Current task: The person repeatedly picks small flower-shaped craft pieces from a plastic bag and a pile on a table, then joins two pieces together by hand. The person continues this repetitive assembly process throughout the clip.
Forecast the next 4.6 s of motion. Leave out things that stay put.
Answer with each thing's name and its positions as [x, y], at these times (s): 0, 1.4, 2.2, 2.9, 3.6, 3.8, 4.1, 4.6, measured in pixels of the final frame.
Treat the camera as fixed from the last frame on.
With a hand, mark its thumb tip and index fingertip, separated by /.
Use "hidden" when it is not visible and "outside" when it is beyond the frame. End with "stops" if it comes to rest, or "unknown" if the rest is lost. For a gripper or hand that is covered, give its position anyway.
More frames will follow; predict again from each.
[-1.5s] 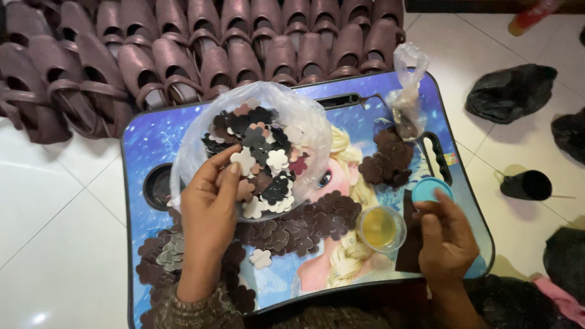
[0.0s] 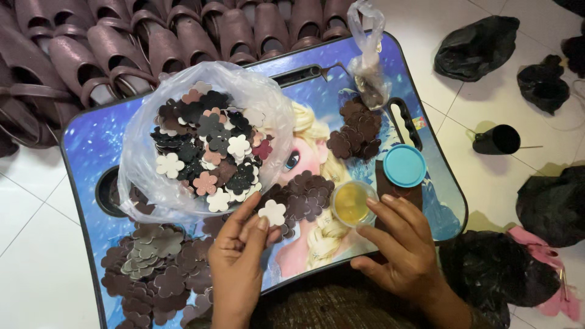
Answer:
brown flower cutout with white back: [271, 213] [315, 241] [357, 224] [358, 224] [363, 216] [362, 220] [358, 221] [325, 236]
left hand: [262, 222]/[257, 198] [298, 246]/[285, 205] [284, 216]/[280, 203] [296, 205]/[284, 202] [293, 207]/[286, 197] [315, 200]/[306, 179] [302, 197]/[297, 186] [285, 229]/[298, 216]
right hand: [348, 262]/[362, 225] [351, 242]/[346, 230] [374, 231]/[398, 187] [375, 229]/[398, 187] [380, 224]/[404, 182] [380, 226]/[405, 186] [375, 227]/[398, 184] [342, 238]/[351, 178]

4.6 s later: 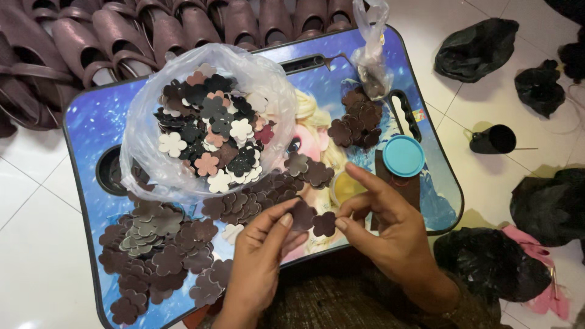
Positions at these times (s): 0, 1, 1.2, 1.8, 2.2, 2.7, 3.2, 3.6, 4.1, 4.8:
brown flower cutout with white back: [324, 224] [314, 229] [311, 229] [306, 228] [307, 230] [310, 230] [310, 229] [306, 229] [310, 231] [311, 235]
brown flower cutout: [302, 216] [310, 230] [308, 229] [305, 229] [306, 231] [309, 231] [309, 230] [306, 229] [310, 232] [311, 236]
left hand: [285, 218]/[297, 205] [290, 228]/[310, 213] [303, 235]/[308, 216] [304, 232]/[300, 209] [305, 235]/[303, 211] [294, 230]/[299, 208] [308, 236]/[297, 207] [304, 234]/[294, 206] [308, 235]/[296, 206] [307, 237]/[297, 211]
right hand: [341, 226]/[351, 167] [329, 230]/[335, 172] [326, 230]/[332, 172] [327, 232]/[336, 174] [321, 236]/[328, 178] [325, 232]/[331, 178] [324, 233]/[330, 179] [321, 236]/[330, 178] [321, 233]/[327, 178] [318, 250]/[326, 186]

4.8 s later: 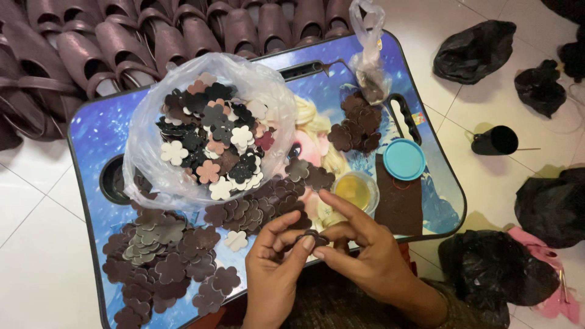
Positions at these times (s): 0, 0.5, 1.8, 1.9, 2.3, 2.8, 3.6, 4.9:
left hand: [309, 241]/[298, 216] [313, 246]/[301, 221] [284, 236]/[280, 217] [281, 236]/[277, 218] [278, 227]/[273, 208] [211, 175]/[190, 163] [241, 168]/[226, 149] [261, 139]/[252, 123]
right hand: [320, 254]/[327, 190] [326, 253]/[332, 190] [356, 141]/[364, 89] [351, 135]/[358, 87] [340, 142]/[344, 89] [390, 147]/[419, 100] [403, 185]/[432, 152] [404, 190]/[435, 163]

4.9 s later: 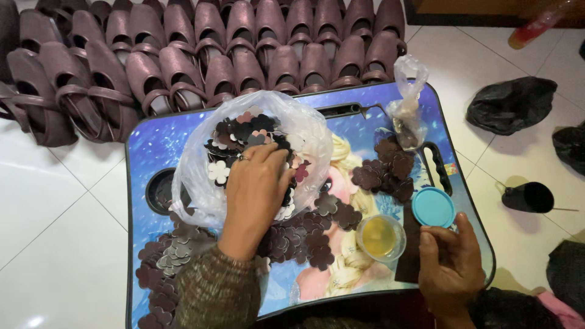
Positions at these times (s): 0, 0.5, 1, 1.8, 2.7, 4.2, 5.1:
left hand: [290, 170]/[284, 154] [251, 177]/[252, 155] [272, 156]/[267, 150] [238, 183]/[219, 164] [247, 155]/[223, 138] [258, 147]/[252, 145] [244, 161]/[237, 144]
right hand: [427, 239]/[463, 216] [421, 239]/[455, 215] [420, 240]/[454, 216] [423, 238]/[458, 212] [423, 234]/[454, 209] [420, 237]/[451, 212] [415, 236]/[447, 211]

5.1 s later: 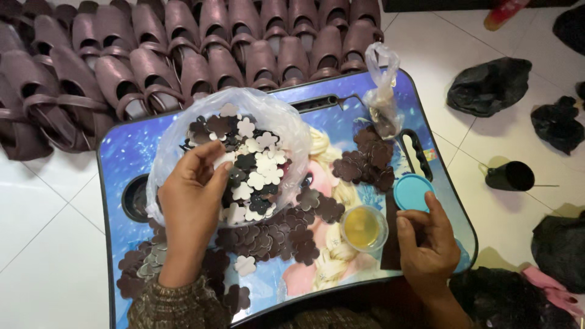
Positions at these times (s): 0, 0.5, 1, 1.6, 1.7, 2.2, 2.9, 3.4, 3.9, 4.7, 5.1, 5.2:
brown flower cutout with white back: [224, 163] [207, 173] [235, 187] [265, 203] [282, 213] [315, 241] [317, 249] [331, 273] [340, 267] [353, 258] [341, 264] [345, 255]
left hand: [226, 160]/[218, 143] [217, 166]/[210, 166] [224, 171]/[216, 165] [258, 207]/[255, 180] [273, 218]/[269, 190] [304, 250]/[296, 217] [305, 254]/[297, 220] [318, 272]/[310, 227] [312, 267]/[313, 245] [303, 257]/[298, 247] [305, 259]/[306, 239] [301, 257]/[309, 235]
right hand: [402, 221]/[431, 194] [358, 256]/[365, 227] [345, 262]/[358, 226] [359, 273]/[376, 249] [361, 277]/[378, 256] [346, 270]/[328, 253] [342, 266]/[325, 249] [345, 272]/[357, 241] [361, 283]/[378, 237] [369, 266]/[388, 222] [360, 267]/[370, 214] [361, 260]/[371, 206]

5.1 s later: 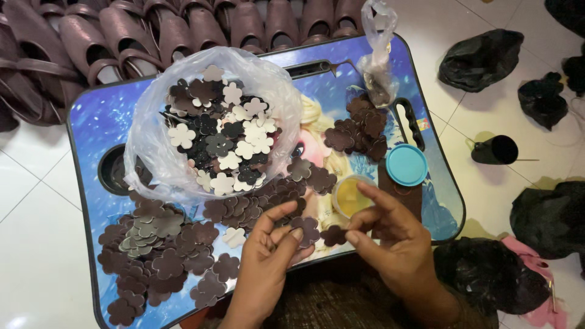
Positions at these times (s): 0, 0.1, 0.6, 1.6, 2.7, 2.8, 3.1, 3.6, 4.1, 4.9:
brown flower cutout with white back: [334, 236] [337, 228] [320, 231] [313, 245] [303, 237] [302, 238] [304, 235] stops
brown flower cutout: [305, 230] [307, 229] [308, 238] [311, 246] [302, 238] [301, 239] [303, 236] stops
left hand: [297, 233]/[298, 213] [294, 230]/[300, 209] [279, 228]/[297, 207] [284, 228]/[298, 208] [300, 241]/[283, 200] [300, 241]/[283, 200] [303, 241]/[282, 200] [302, 241]/[272, 200] [293, 238]/[272, 200] [301, 245]/[270, 202]
right hand: [352, 238]/[363, 186] [354, 231]/[364, 179] [336, 230]/[341, 173] [327, 242]/[324, 179] [335, 238]/[343, 176] [330, 244]/[337, 181] [317, 243]/[325, 185] stops

